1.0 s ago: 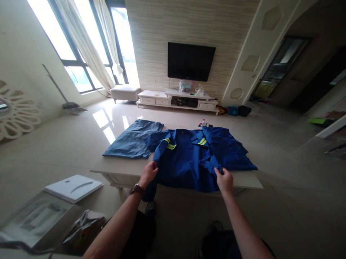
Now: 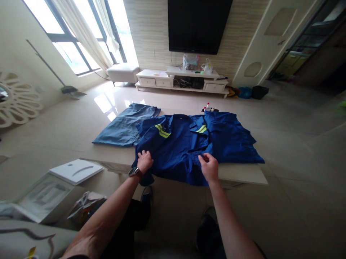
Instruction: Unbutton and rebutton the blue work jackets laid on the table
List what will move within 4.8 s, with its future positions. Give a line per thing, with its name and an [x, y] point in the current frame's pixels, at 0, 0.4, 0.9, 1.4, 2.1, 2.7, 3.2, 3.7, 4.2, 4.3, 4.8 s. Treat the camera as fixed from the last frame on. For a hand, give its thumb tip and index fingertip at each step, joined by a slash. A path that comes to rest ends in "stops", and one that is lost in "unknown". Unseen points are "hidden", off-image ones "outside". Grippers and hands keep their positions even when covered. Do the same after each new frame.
left hand: [152, 159]/[149, 154] [162, 145]/[162, 147] [166, 172]/[173, 165] [139, 152]/[141, 151] [159, 168]/[163, 158] [159, 163]/[164, 159] [156, 156]/[164, 151] [159, 154]/[162, 154] [164, 165]/[170, 162] [166, 166]/[171, 160] [177, 163]/[178, 163]
right hand: [200, 155]/[200, 159] [198, 155]/[199, 158] [196, 158]/[198, 161] [196, 156]/[198, 160] [196, 157]/[198, 160] [194, 160]/[195, 161] [194, 157]/[195, 160] [190, 159]/[191, 162] [188, 160]/[189, 163] [187, 160]/[189, 163] [184, 160]/[184, 163]

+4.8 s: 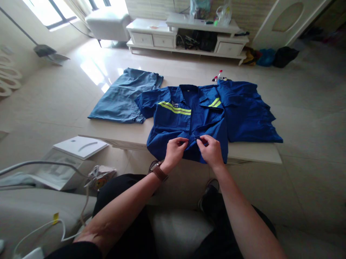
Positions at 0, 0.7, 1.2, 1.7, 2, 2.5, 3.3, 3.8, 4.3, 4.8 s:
left hand: [188, 142]/[189, 142] [187, 147]/[190, 139] [190, 145]/[186, 139] [189, 145]/[185, 138] [189, 145]/[186, 141] [184, 148]/[185, 137] [185, 161]/[177, 164] [182, 148]/[187, 148] [178, 132]/[182, 128] [181, 148]/[183, 147]
right hand: [198, 139]/[198, 142] [193, 142]/[192, 145] [193, 143]/[194, 142] [195, 143]/[194, 144] [194, 142]/[195, 143] [199, 144]/[199, 139] [197, 156]/[192, 153] [199, 153]/[191, 147] [199, 152]/[193, 149] [195, 149]/[197, 147]

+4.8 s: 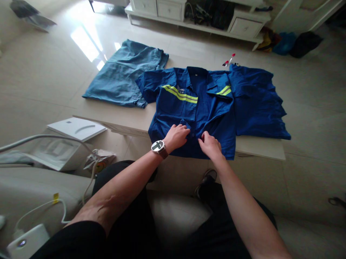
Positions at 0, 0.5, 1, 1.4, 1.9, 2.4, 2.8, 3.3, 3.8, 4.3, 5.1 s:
left hand: [186, 138]/[187, 137] [177, 132]/[182, 133] [203, 139]/[201, 139] [205, 139]/[202, 139] [202, 140]/[199, 139] [201, 144]/[200, 144] [185, 138]/[190, 134] [188, 136]/[187, 134] [192, 136]/[193, 136] [194, 139]/[198, 140] [194, 139]/[198, 136]
right hand: [200, 139]/[201, 138] [199, 140]/[199, 142] [204, 136]/[205, 139] [206, 139]/[208, 142] [210, 141]/[212, 140] [204, 136]/[207, 139] [206, 137]/[206, 136] [204, 141]/[201, 139] [202, 141]/[199, 141] [201, 139]/[199, 140] [199, 139]/[198, 139]

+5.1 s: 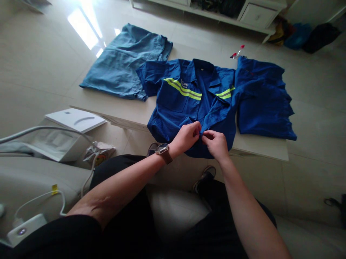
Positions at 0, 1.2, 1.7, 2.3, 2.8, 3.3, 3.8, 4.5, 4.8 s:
left hand: [197, 136]/[201, 133] [195, 139]/[198, 138] [195, 144]/[198, 144] [191, 128]/[191, 126] [194, 131]/[198, 132] [196, 129]/[199, 132] [194, 128]/[199, 131] [201, 129]/[199, 131] [201, 127]/[198, 133]
right hand: [202, 136]/[200, 136] [202, 131]/[203, 137] [206, 130]/[205, 132] [210, 132]/[209, 130] [204, 135]/[203, 133] [204, 138]/[201, 133] [204, 132]/[199, 133] [202, 131]/[199, 133] [203, 129]/[201, 131]

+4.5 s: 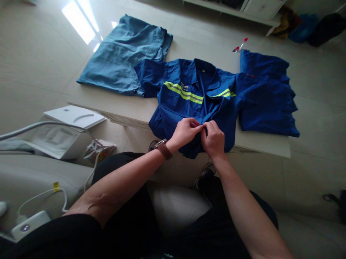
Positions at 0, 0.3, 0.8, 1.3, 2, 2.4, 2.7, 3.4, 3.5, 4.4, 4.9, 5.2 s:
left hand: [202, 126]/[201, 128] [202, 124]/[200, 130] [201, 126]/[202, 125] [199, 122]/[202, 125] [201, 126]/[203, 126] [201, 128]/[204, 125] [202, 132]/[205, 129] [198, 149]/[201, 142] [196, 151]/[200, 147] [198, 130]/[197, 134] [192, 134]/[197, 135] [194, 135]/[196, 136]
right hand: [203, 127]/[201, 130] [205, 126]/[203, 127] [208, 124]/[208, 126] [208, 122]/[207, 126] [204, 126]/[203, 128] [205, 125]/[207, 127] [207, 126]/[208, 129] [217, 133]/[212, 133] [213, 134]/[212, 138] [224, 131]/[225, 133] [219, 127]/[222, 131] [219, 126]/[222, 130]

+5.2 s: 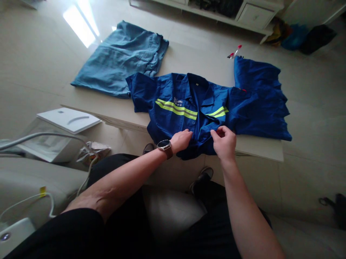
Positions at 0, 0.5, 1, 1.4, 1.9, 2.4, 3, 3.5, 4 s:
left hand: [188, 139]/[190, 139] [194, 127]/[195, 129] [197, 131]/[200, 133] [194, 132]/[200, 129] [193, 133]/[198, 131] [196, 135]/[198, 133] [196, 133]/[198, 134] [196, 133]/[199, 134] [202, 131]/[200, 130]
right hand: [212, 130]/[214, 133] [214, 132]/[213, 133] [200, 130]/[204, 134] [200, 130]/[201, 132] [201, 132]/[200, 134] [203, 133]/[202, 135] [201, 131]/[201, 133] [203, 131]/[203, 133] [205, 131]/[204, 133]

